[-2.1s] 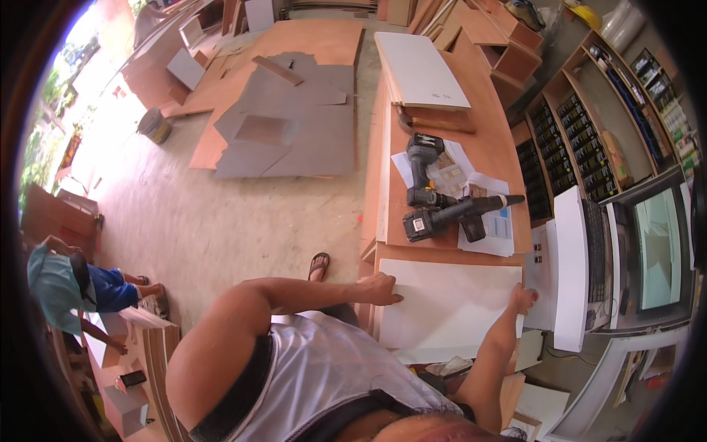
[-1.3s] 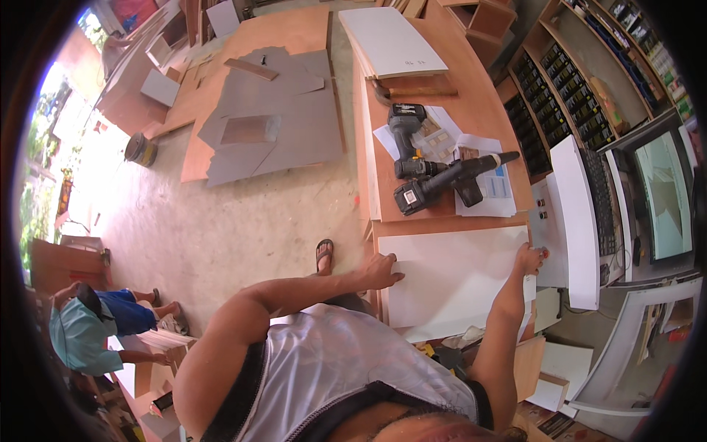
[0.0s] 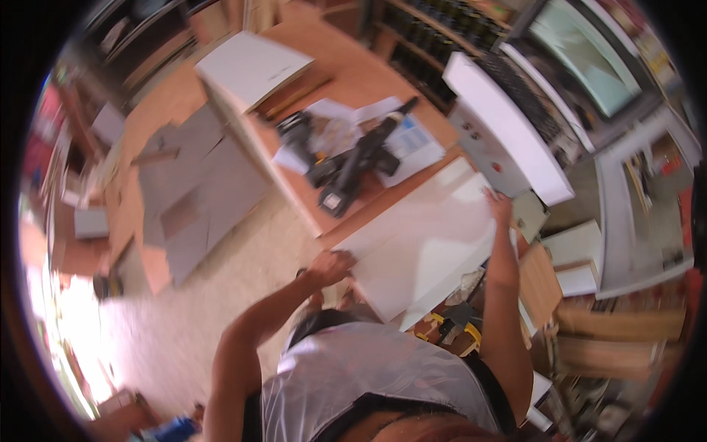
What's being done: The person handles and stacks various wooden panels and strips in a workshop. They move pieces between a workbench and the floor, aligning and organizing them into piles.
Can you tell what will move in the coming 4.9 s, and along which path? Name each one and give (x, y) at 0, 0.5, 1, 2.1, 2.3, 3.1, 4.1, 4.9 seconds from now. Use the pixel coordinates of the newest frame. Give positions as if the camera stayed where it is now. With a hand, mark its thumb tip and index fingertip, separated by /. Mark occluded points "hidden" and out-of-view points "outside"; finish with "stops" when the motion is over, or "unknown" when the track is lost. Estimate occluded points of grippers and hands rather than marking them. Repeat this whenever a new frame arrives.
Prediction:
white laminated panel: (420, 243) (423, 247) (423, 245) (433, 250) (432, 257) (438, 257) stops
left hand: (350, 276)/(350, 265) (350, 276)/(351, 266) (351, 276)/(350, 266) (381, 280)/(384, 257) (372, 286)/(378, 264) (336, 291)/(339, 284) (351, 323)/(346, 322) (262, 344)/(259, 339)
right hand: (484, 190)/(493, 196) (490, 201)/(505, 210) (489, 198)/(503, 200) (411, 296)/(436, 297) (400, 307)/(420, 308) (380, 332)/(382, 335) (309, 415)/(308, 411) (245, 418)/(242, 415)

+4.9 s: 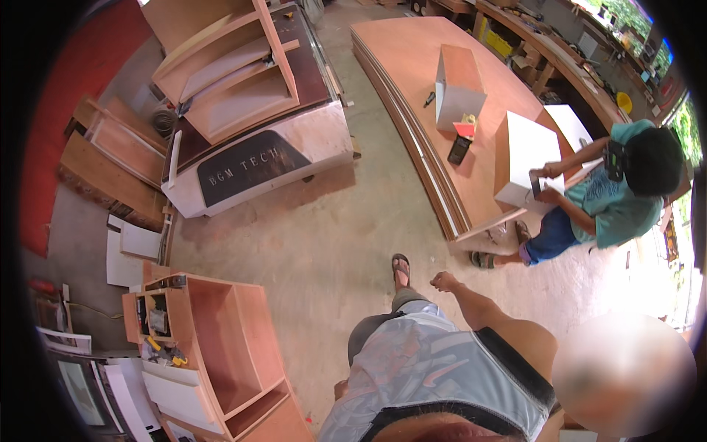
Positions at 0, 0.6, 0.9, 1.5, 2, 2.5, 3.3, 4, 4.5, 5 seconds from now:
left hand: (353, 375)/(354, 379) (341, 243)/(343, 247) (339, 243)/(340, 250) (345, 83)/(345, 88) (334, 75)/(333, 77) (321, 45)/(320, 48) (313, 25)/(312, 29) (321, 3)/(321, 6) (323, 21)/(322, 24) (328, 4)/(328, 6)
right hand: (428, 284)/(434, 286) (427, 196)/(430, 201) (435, 196)/(438, 202) (430, 140)/(432, 145) (416, 81)/(418, 86) (389, 57)/(387, 59) (369, 27)/(371, 30) (365, 22)/(366, 25) (375, 8)/(376, 10) (366, 2)/(367, 4)

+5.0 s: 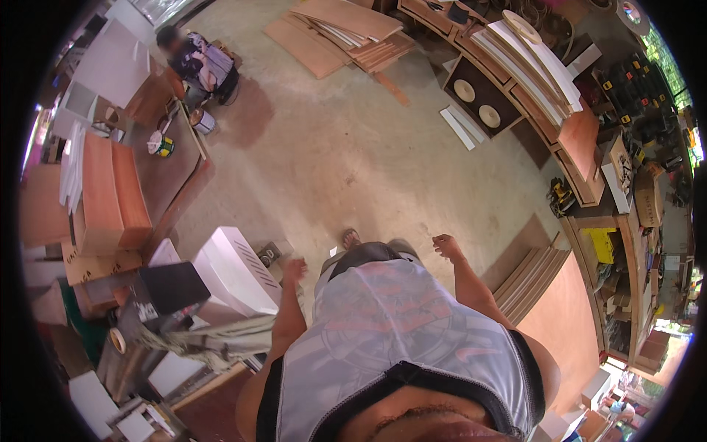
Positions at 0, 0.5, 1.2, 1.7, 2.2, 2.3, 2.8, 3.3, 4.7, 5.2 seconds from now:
stack of narrow plywood boards: hidden hidden hidden hidden (407, 20) (407, 20) (405, 23) (405, 25) hidden (414, 56)
large plywood sheet: (349, 17) (349, 17) (349, 17) (349, 17) (349, 17) (349, 17) (375, 27) (378, 24) (386, 18) (389, 22)
left hand: (301, 257)/(305, 260) (300, 172)/(302, 176) (331, 80)/(331, 85) (349, 48)/(347, 56) (357, 52)/(360, 64) (358, 52)/(363, 65) (358, 50)/(362, 61) (359, 48)/(362, 56) stops
right hand: (431, 239)/(433, 242) (442, 193)/(443, 199) (437, 91)/(439, 99) (438, 79)/(438, 82) (427, 57)/(429, 60) (429, 53)/(432, 53) (418, 44)/(423, 49) (416, 47)/(420, 51) (427, 62)/(431, 69) (433, 76)/(435, 82)

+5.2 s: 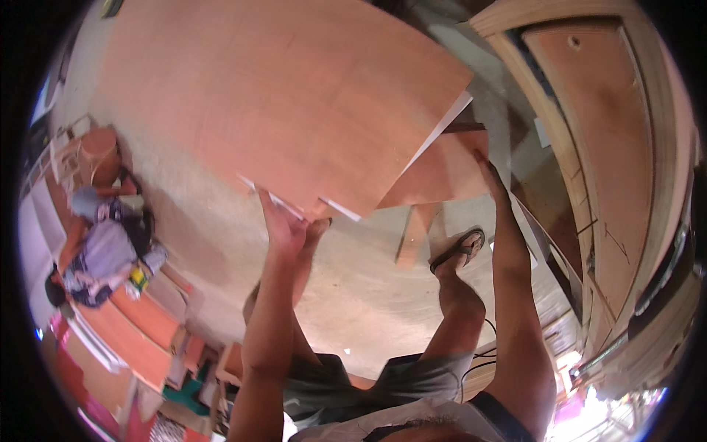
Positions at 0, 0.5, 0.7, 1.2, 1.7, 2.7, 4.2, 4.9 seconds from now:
stack of narrow plywood boards: (440, 171) (399, 197) (379, 216) (337, 228) (318, 242) (278, 297) (194, 332) (185, 359)
large plywood sheet: (315, 94) (348, 150) (138, 293) stops
left hand: (258, 181)/(291, 170) (257, 200)/(285, 191) (275, 225)/(293, 222) (326, 238)/(334, 240) (337, 254)/(336, 250) (328, 282)/(313, 284) (273, 286)/(290, 276) (246, 308)/(259, 294)
right hand: (479, 143)/(479, 136) (460, 185)/(456, 177) (444, 211)/(438, 204) (382, 271)/(378, 265) (376, 274)/(373, 267) (364, 317)/(359, 308) (268, 339)/(297, 348) (283, 271)/(297, 275)

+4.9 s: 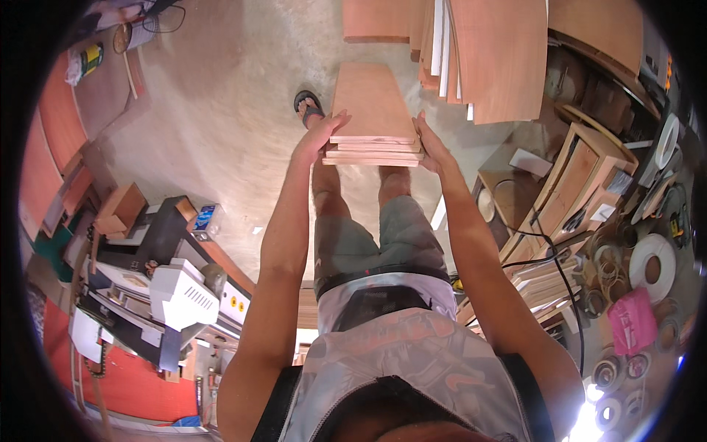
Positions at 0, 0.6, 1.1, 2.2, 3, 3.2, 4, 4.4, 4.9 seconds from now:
stack of narrow plywood boards: (371, 116) (369, 122) (369, 124) (371, 126) (375, 128) (377, 128) (378, 144) (375, 126) (371, 126)
left hand: (344, 116)/(342, 113) (336, 129)/(337, 123) (339, 137)/(333, 132) (353, 156)/(339, 143) (351, 173)/(339, 148) (354, 166)/(343, 146) (352, 70)/(335, 76) (354, 19)/(338, 23) (357, 19)/(340, 25)
right hand: (421, 113)/(398, 121) (413, 128)/(400, 131) (393, 145)/(406, 139) (405, 152)/(407, 148) (424, 157)/(412, 154) (427, 156)/(411, 151) (410, 102)/(421, 93) (404, 155)/(415, 140) (402, 169)/(412, 152)

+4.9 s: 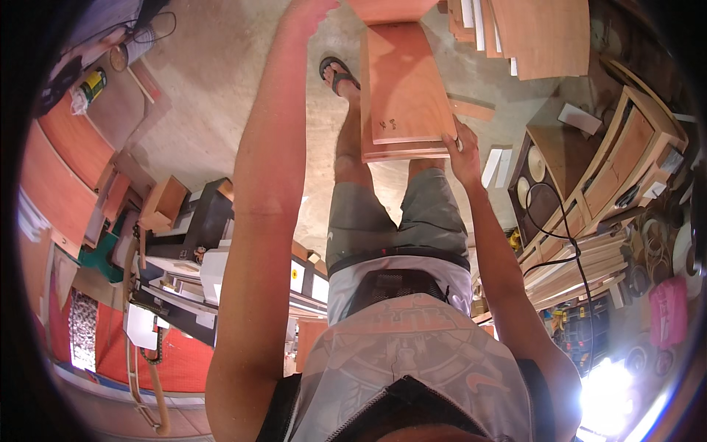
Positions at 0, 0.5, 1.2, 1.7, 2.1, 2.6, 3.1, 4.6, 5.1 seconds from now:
stack of narrow plywood boards: (404, 93) (405, 93) (407, 106) (406, 91) (404, 92) (405, 90) (405, 89) (405, 110) (404, 90)
left hand: outside outside (379, 77)/(366, 60) (391, 143)/(366, 115) (392, 145)/(370, 118) (395, 146)/(371, 120) (396, 150)/(370, 122) (385, 76)/(371, 58) (400, 149)/(379, 122)

